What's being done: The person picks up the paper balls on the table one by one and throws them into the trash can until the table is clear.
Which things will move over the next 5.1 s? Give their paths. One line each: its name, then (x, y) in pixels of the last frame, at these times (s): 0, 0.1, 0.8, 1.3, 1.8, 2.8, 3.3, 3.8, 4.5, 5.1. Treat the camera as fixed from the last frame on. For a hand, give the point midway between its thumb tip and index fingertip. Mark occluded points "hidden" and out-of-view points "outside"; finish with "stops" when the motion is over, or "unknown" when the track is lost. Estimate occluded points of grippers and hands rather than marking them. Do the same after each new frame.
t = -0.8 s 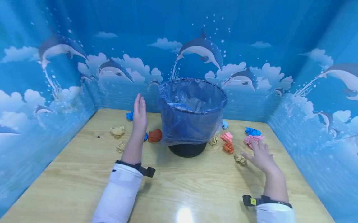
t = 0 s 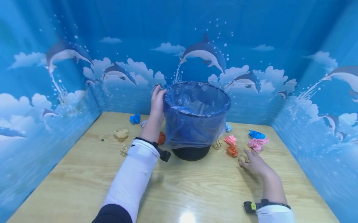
crumpled yellow paper ball: (243, 159) (243, 159) (241, 159) (242, 160) (242, 160) (241, 160) (244, 158) (250, 143) (246, 97) (222, 79)
left hand: (161, 87) (163, 88) (168, 91) (168, 92) (168, 93) (166, 93) stops
right hand: (241, 156) (241, 156) (238, 158) (239, 160) (239, 161) (238, 161) (242, 159) (246, 143) (239, 95) (215, 79)

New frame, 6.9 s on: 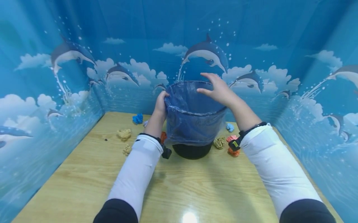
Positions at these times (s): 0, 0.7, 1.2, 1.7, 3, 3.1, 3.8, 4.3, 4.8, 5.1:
right hand: (198, 81) (222, 81) (236, 93) (239, 111) (228, 146) (228, 148) (229, 156) stops

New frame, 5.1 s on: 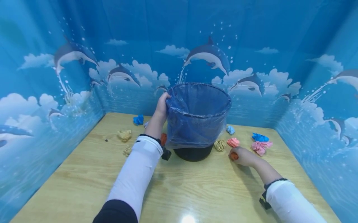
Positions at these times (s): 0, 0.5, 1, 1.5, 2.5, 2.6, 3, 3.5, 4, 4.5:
crumpled orange paper ball: (234, 156) (236, 153) (239, 146) (241, 133) (248, 99) (248, 95) (244, 88) (233, 83) (221, 85) (213, 88)
right hand: (231, 159) (233, 155) (236, 148) (237, 134) (242, 99) (242, 94) (238, 86) (228, 81) (215, 83) (207, 87)

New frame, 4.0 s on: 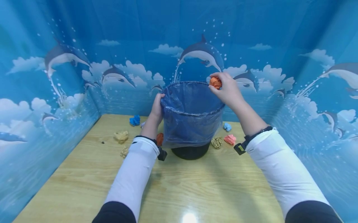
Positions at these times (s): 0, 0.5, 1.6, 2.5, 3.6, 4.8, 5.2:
crumpled orange paper ball: (215, 83) (208, 86) (193, 137) stops
right hand: (209, 81) (201, 85) (195, 87) unknown

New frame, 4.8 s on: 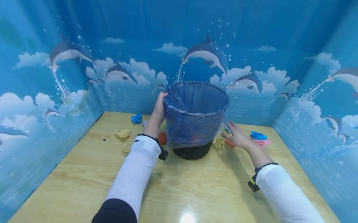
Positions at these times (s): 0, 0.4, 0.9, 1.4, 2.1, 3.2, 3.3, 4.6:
crumpled yellow paper ball: (218, 144) (218, 144) (218, 143) (216, 143) (215, 145) (219, 142) (220, 141) (238, 118)
right hand: (223, 127) (219, 133) (215, 137) (213, 140) (212, 143) (217, 144) (218, 143) (234, 118)

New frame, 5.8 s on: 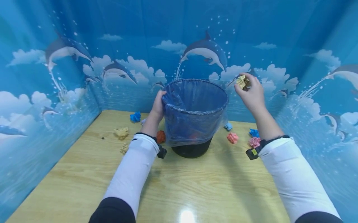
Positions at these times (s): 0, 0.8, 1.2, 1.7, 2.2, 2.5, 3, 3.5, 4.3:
crumpled yellow paper ball: (242, 82) (223, 80) (215, 82) (211, 85) (205, 89) hidden hidden hidden hidden
right hand: (237, 79) (216, 77) (208, 79) (204, 83) (197, 87) (197, 84) unknown

